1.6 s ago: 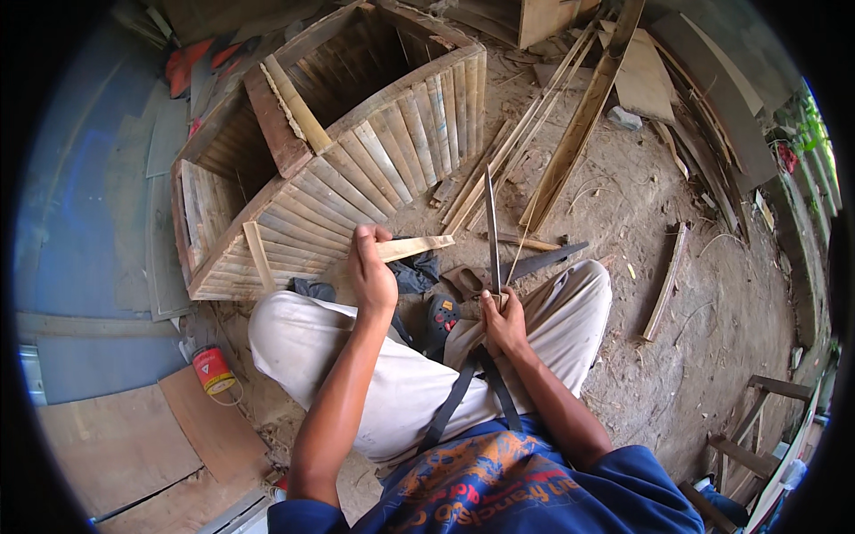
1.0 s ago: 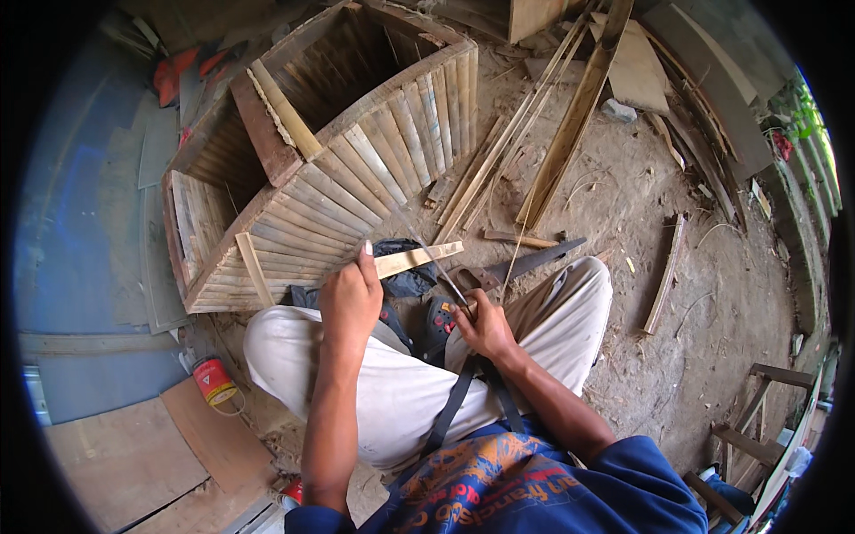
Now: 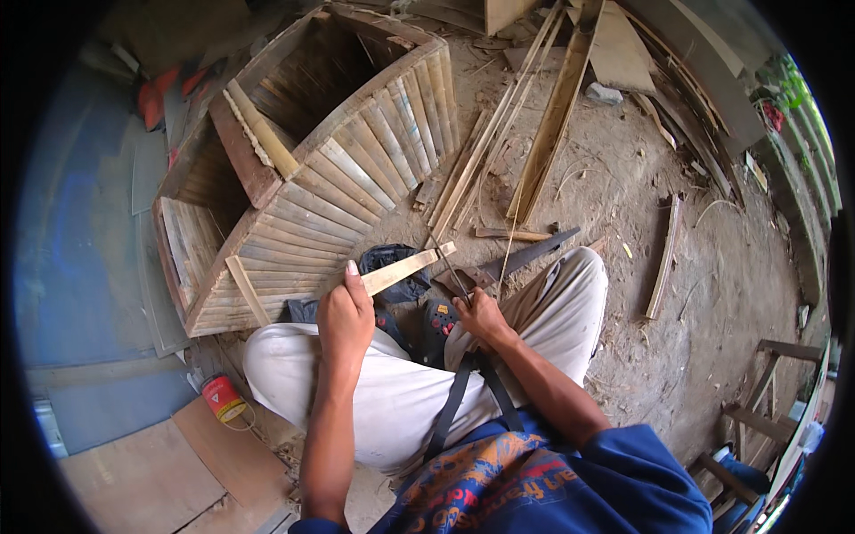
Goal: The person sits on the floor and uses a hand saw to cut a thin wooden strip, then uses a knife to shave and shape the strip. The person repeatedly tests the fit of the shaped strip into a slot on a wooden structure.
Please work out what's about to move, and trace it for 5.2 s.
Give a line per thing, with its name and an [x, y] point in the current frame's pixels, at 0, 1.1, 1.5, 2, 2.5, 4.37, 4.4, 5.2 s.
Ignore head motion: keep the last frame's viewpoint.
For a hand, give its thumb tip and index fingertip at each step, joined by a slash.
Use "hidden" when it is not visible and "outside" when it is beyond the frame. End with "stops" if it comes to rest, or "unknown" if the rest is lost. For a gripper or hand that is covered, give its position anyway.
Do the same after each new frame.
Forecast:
thin bamboo strip: [398, 271] [399, 267] [395, 265] [385, 269] [351, 260] [337, 222] [334, 217] [263, 105]
long knife with wooden handle: [454, 276] [399, 284] [462, 278] [495, 230] [473, 231] [467, 244] stops
left hand: [356, 267]/[364, 296] [352, 266]/[360, 296] [346, 256]/[353, 291] [336, 260]/[348, 268] [274, 231]/[296, 252] [304, 172]/[302, 170] [305, 170]/[302, 169] [275, 158]/[258, 149]
right hand: [452, 305]/[468, 300] [432, 323]/[444, 312] [455, 300]/[470, 297] [489, 259]/[502, 255] [444, 290]/[440, 261] [432, 325]/[421, 307] [432, 324]/[421, 307] [308, 128]/[314, 128]

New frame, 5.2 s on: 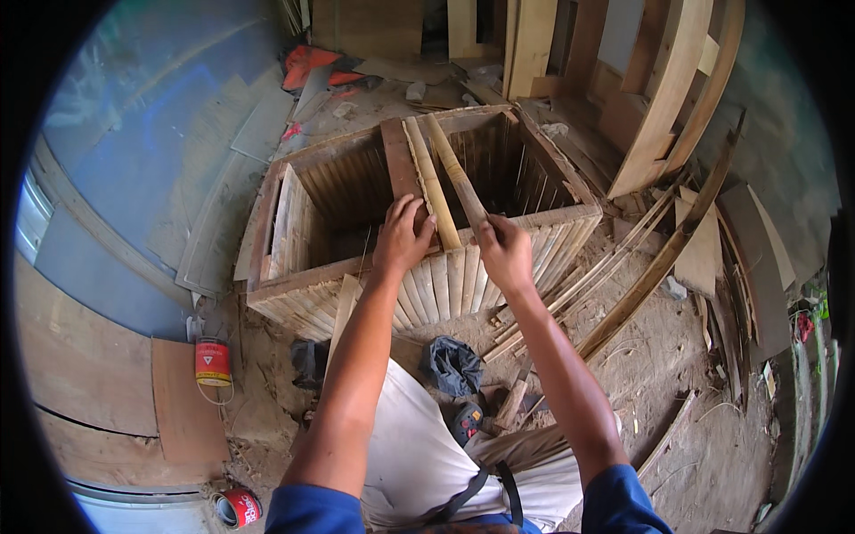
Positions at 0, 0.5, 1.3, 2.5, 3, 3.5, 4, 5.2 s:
thin bamboo strip: [457, 174] [443, 177] [444, 178] [483, 255] [515, 324] [527, 340] [529, 346] [522, 348]
left hand: [432, 219]/[418, 200] [431, 220]/[419, 200] [432, 220]/[419, 202] [476, 194]/[493, 201] [517, 285]/[522, 297] [517, 282]/[530, 309] [539, 297]/[543, 319] [526, 317]/[531, 337]
right hand: [484, 220]/[482, 221] [471, 206]/[474, 213] [463, 207]/[473, 211] [510, 358]/[516, 354] [497, 399]/[517, 399] [512, 389]/[515, 399] [500, 412]/[504, 415] [498, 407]/[505, 411]

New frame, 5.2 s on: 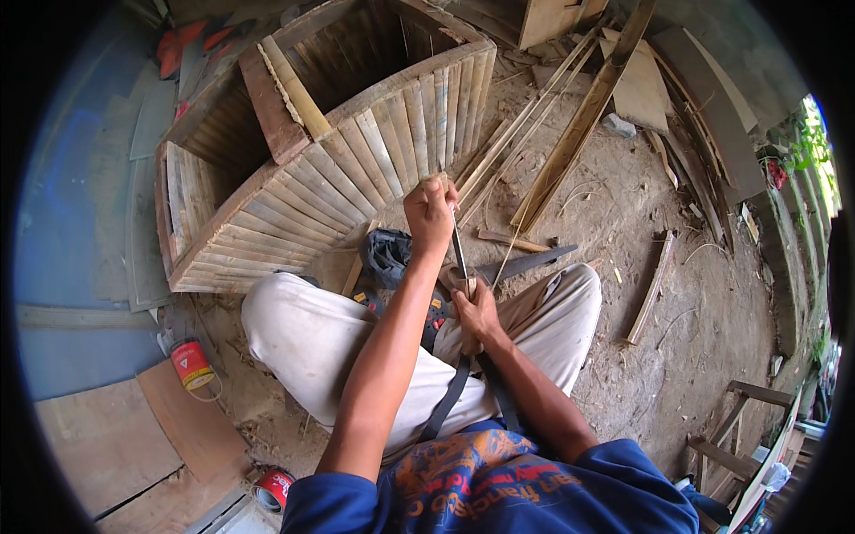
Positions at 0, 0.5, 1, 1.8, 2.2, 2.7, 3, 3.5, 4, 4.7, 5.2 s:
long knife with wooden handle: [460, 256] [458, 240] [456, 253] [469, 237] [489, 234] [470, 247] [482, 241] [477, 251] [471, 245] [494, 243] [455, 251]
left hand: [429, 177]/[451, 199] [418, 174]/[443, 198] [411, 170]/[436, 194] [393, 166]/[425, 192] [392, 162]/[422, 190] [392, 160]/[419, 191] [389, 162]/[421, 186] [385, 162]/[418, 183] stops
right hand: [454, 289]/[463, 291] [451, 285]/[460, 286] [453, 294]/[460, 298] [456, 283]/[461, 288] [472, 273]/[472, 285] [455, 288]/[459, 296] [461, 282]/[467, 290] [462, 283]/[465, 296] [453, 289]/[460, 298] [473, 282]/[474, 296] [454, 299]/[464, 304]

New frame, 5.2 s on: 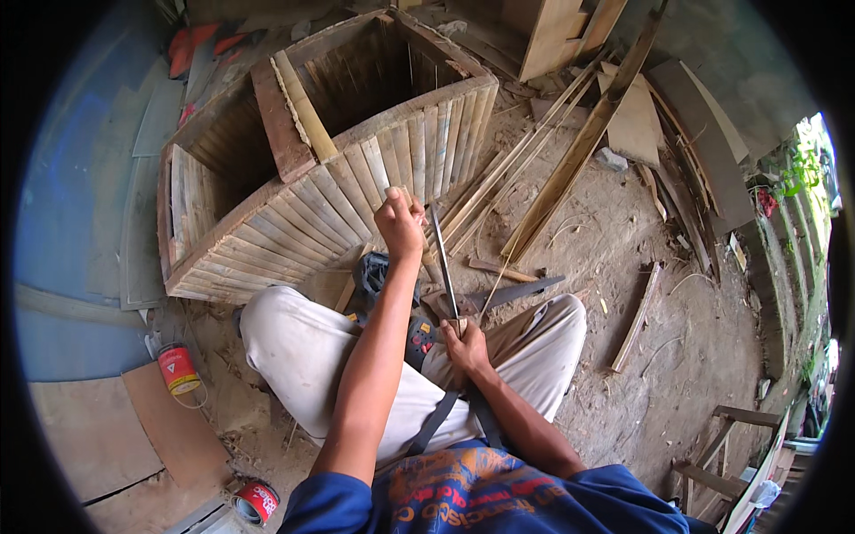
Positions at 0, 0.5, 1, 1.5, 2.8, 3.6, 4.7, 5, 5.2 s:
thin bamboo strip: [422, 244] [425, 250] [421, 244] [406, 238] [483, 301] [507, 277] [500, 278] [464, 269] [463, 270]
long knife with wooden handle: [446, 278] [461, 270] [455, 290] [451, 279] [597, 259] [586, 194] [584, 233] [490, 270] [435, 324]
left hand: [388, 189]/[414, 209] [391, 188]/[417, 216] [380, 188]/[410, 208] [346, 191]/[382, 210] [317, 374]/[348, 374] [459, 374]/[468, 388] [447, 365]/[450, 374] [457, 346]/[453, 356] [455, 352]/[458, 349]
right hand: [443, 324]/[453, 330] [447, 317]/[456, 315] [444, 326]/[456, 328] [445, 317]/[453, 315] [577, 250]/[569, 252] [547, 231]/[554, 236] [571, 269]/[581, 269] [515, 311]/[522, 295] [485, 339]/[493, 329]

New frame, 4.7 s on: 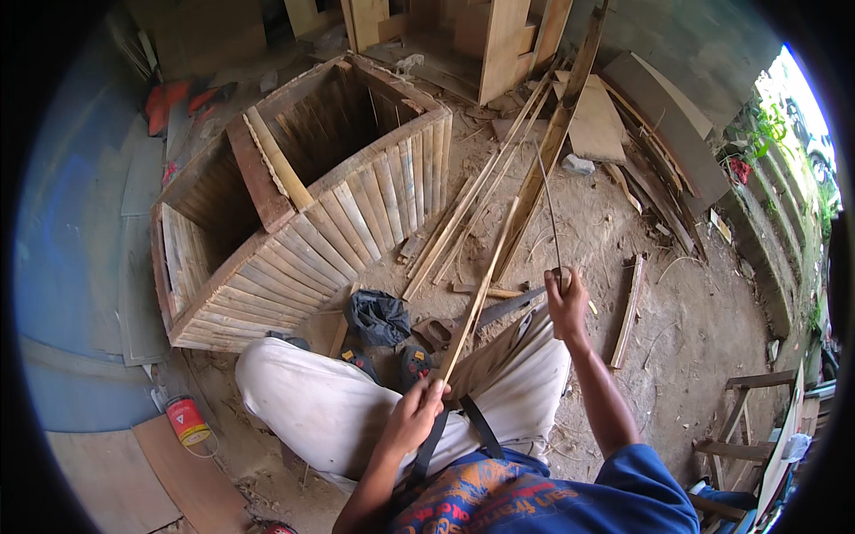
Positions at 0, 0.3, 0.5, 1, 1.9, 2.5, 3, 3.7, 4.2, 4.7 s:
thin bamboo strip: [478, 296] [443, 293] [442, 294] [450, 305] [449, 309] [498, 305] [455, 273] [432, 297] [345, 274] [301, 265]
long knife with wooden handle: [556, 240] [469, 290] [425, 349] [442, 330] [457, 312] [574, 239] [526, 256] [412, 355] [471, 292] [450, 315]
left hand: [440, 384]/[445, 393] [446, 365]/[444, 375] [446, 371]/[448, 368] [448, 387]/[449, 386] [443, 392]/[442, 394] [443, 424]/[444, 434] [427, 382]/[436, 400] [411, 368]/[426, 397] [377, 343]/[396, 348] [398, 334]/[402, 312]
right hand: [548, 276]/[558, 275] [498, 325]/[503, 308] [475, 356]/[481, 346] [494, 310]/[499, 314] [503, 300]/[509, 303] [562, 250]/[568, 255] [504, 288]/[504, 300] [468, 334]/[471, 328] [459, 341]/[458, 346] [451, 342]/[440, 363]

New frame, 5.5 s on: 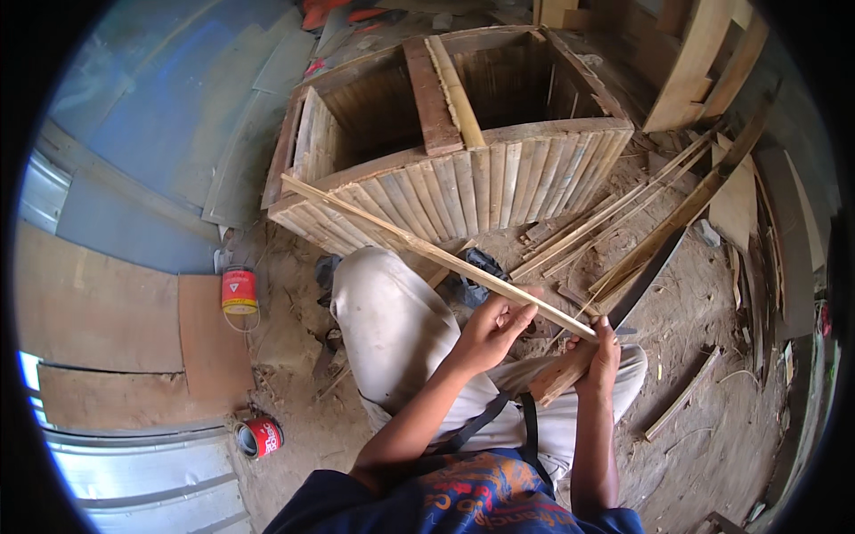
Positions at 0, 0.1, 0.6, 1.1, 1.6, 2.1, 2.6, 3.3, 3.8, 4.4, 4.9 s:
thin bamboo strip: [434, 252] [447, 261] [480, 266] [539, 291] [582, 302] [562, 286] [571, 296] [563, 304] [555, 286] [568, 299] [575, 304]
long knife with wooden handle: [628, 303] [633, 302] [679, 306] [620, 287] [637, 284] [633, 298] [535, 321] [569, 309] [559, 323] [563, 330] [632, 285]
left hand: [530, 308]/[531, 286] [482, 282]/[472, 251] [431, 254]/[442, 237] [484, 309]/[480, 275] [485, 352]/[498, 336] [527, 343]/[522, 358] [520, 352]/[512, 375] [510, 354]/[506, 378] [510, 324]/[509, 361] [514, 340]/[505, 378] [515, 347]/[501, 384]
right hand: [606, 318]/[591, 323] [611, 317]/[601, 318] [655, 315]/[646, 309] [618, 294]/[585, 288] [621, 276]/[609, 283] [607, 303]/[598, 313] [573, 343]/[583, 336] [605, 327]/[609, 332] [589, 356]/[600, 353] [609, 343]/[611, 341] [638, 326]/[642, 326]

